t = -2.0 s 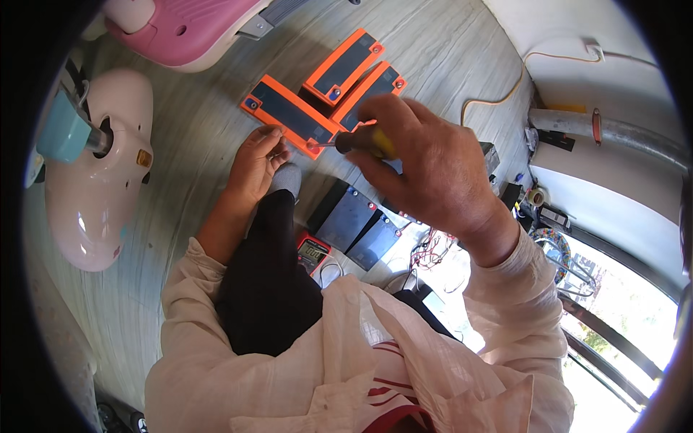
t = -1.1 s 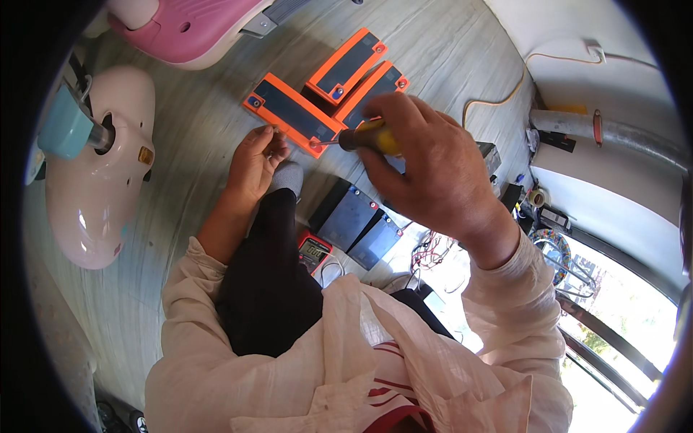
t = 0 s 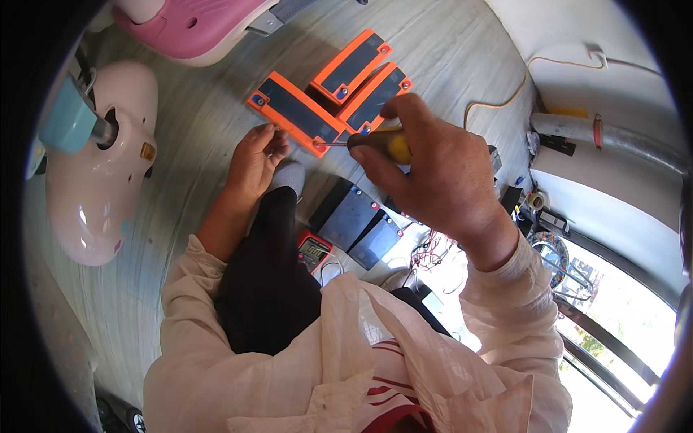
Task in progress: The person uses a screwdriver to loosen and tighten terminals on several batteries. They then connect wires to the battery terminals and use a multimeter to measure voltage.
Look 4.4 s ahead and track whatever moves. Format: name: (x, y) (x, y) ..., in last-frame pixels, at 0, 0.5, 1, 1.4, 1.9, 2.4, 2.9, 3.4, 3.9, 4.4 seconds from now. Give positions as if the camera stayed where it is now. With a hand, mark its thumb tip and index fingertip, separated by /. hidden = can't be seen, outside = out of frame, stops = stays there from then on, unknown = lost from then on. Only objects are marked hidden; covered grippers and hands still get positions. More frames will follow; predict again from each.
yellow and black screwdriver: (366, 144) (366, 134) (358, 142) (361, 139) (356, 146) (363, 140) (365, 124) (355, 124) (351, 125) (335, 104)
left hand: (268, 126)/(275, 126) (267, 127)/(272, 128) (265, 128)/(268, 131) (265, 129)/(269, 132) (265, 129)/(270, 131) (266, 128)/(269, 130) (256, 125)/(266, 123) (252, 124)/(262, 124) (249, 124)/(259, 123) (258, 108)/(263, 110)
right hand: (380, 155)/(395, 122) (369, 145)/(400, 117) (363, 158)/(390, 127) (380, 149)/(393, 118) (366, 162)/(381, 114) (371, 152)/(400, 124) (395, 127)/(425, 113) (385, 131)/(413, 112) (377, 131)/(407, 110) (370, 122)/(378, 80)

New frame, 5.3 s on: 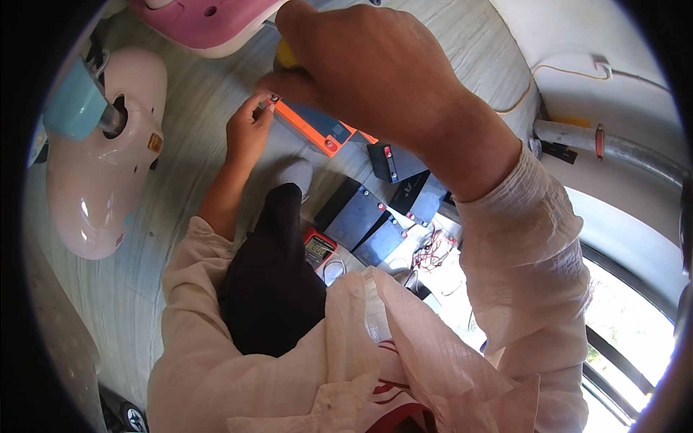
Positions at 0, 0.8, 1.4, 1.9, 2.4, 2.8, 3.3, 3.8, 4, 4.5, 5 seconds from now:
yellow and black screwdriver: (287, 56) (287, 50) (282, 50) (271, 55) (289, 54) (271, 51) (288, 48) (290, 55) (282, 65) (301, 53) (295, 58)
left hand: (270, 105)/(270, 96) (281, 94)/(273, 86) (276, 91)/(273, 91) (273, 91)/(270, 87) (278, 89)/(275, 88) (273, 92)/(271, 87) (279, 92)/(275, 90) (269, 98)/(267, 95) (272, 94)/(273, 94) (238, 103)/(246, 95) (239, 101)/(247, 97)
right hand: (308, 103)/(317, 51) (298, 80)/(322, 48) (322, 83)/(319, 43) (316, 84)/(319, 49) (312, 98)/(336, 60) (297, 85)/(332, 49) (302, 86)/(331, 46) (310, 95)/(326, 55) (300, 103)/(321, 57) (311, 87)/(334, 56) (298, 81)/(326, 50)

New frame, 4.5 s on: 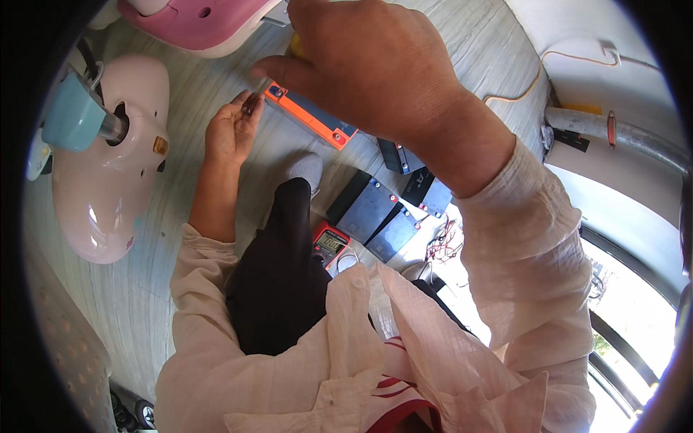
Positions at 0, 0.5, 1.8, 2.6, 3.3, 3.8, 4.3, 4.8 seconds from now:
yellow and black screwdriver: (295, 49) (288, 54) (321, 67) (381, 90) (404, 92) (473, 49) (470, 35) (465, 34)
small metal terminal screw: hidden hidden hidden (263, 91) (287, 96) (384, 48) (408, 40) (406, 42)
left hand: (240, 102)/(247, 93) (241, 100)/(248, 96) (242, 100)/(249, 99) (253, 94)/(264, 87) (279, 95)/(288, 92) (377, 50)/(381, 48) (393, 58)/(396, 40) (397, 58)/(396, 44)
right hand: (307, 82)/(330, 49) (293, 77)/(320, 43) (339, 51)/(376, 35) (445, 83)/(437, 90) (452, 97)/(455, 81) (502, 53)/(507, 39) (490, 57)/(492, 42) (485, 55)/(487, 39)

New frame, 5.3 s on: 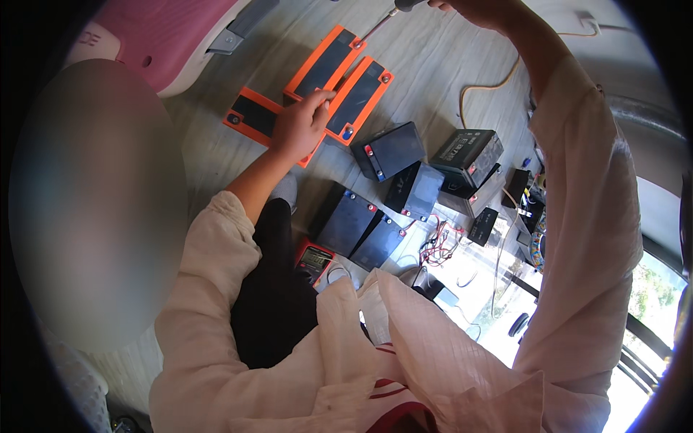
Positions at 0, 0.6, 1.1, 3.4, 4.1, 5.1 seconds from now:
left hand: (328, 104)/(331, 94) (324, 119)/(327, 114) stops
right hand: (425, 5)/outside outside outside outside outside/(431, 1) (418, 14)/(428, 10)

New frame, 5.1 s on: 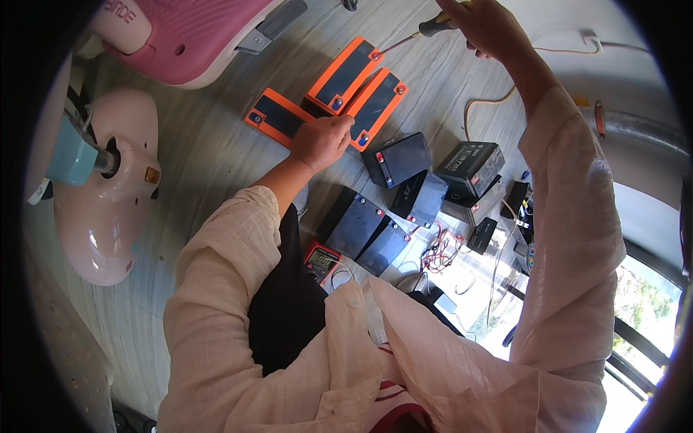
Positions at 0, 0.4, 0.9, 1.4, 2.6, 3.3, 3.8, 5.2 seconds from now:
yellow and black screwdriver: (428, 28) (433, 29) (436, 30) (432, 29) (447, 16) (434, 182) (422, 181) (420, 177)
left hand: (351, 127)/(353, 121) (353, 128)/(355, 121) (353, 127)/(356, 122) (352, 128)/(355, 121) (352, 128)/(355, 122) (324, 128)/(337, 117) stops
right hand: (447, 34)/(455, 31) (456, 39)/(458, 28) (456, 33)/(459, 38) (453, 29)/(451, 29) (473, 5)/(489, 24) (482, 193)/(464, 200) (472, 193)/(455, 201) (469, 194)/(454, 195)

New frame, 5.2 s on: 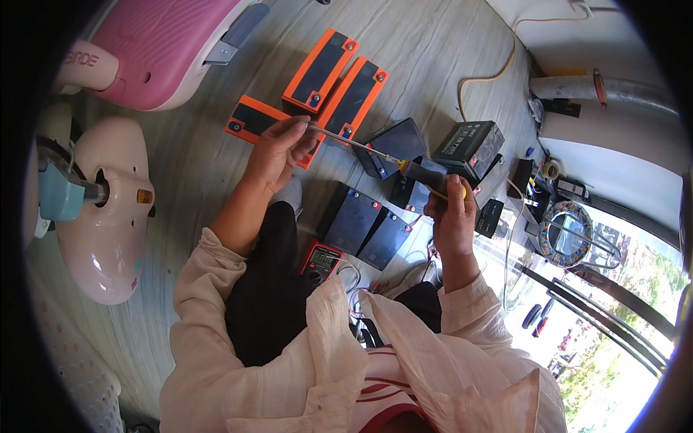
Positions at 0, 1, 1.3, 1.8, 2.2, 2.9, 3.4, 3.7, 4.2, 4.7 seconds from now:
yellow and black screwdriver: (404, 166) (412, 190) (415, 191) (432, 199) (446, 210) (566, 184) (547, 176) (545, 154) (546, 154) (545, 163)
small metal terminal screw: (309, 126) (325, 159) (330, 157) (355, 155) (379, 162) (478, 154) (462, 151) hidden hidden hidden
left hand: (299, 124)/(306, 119) (321, 156)/(324, 153) (326, 155)/(329, 152) (348, 155)/(355, 149) (371, 162)/(380, 157) (475, 155)/(475, 149) (461, 151)/(462, 147) (471, 152)/(474, 143) (494, 152)/(501, 130) (499, 157)/(505, 138)
right hand: (458, 177)/(443, 180) (456, 195)/(447, 195) (459, 199)/(450, 199) (473, 212)/(463, 211) (483, 223)/(472, 222) (558, 195)/(566, 186) (542, 184)/(546, 177) (533, 161)/(546, 155) (532, 162)/(546, 157) (534, 169)/(550, 163)

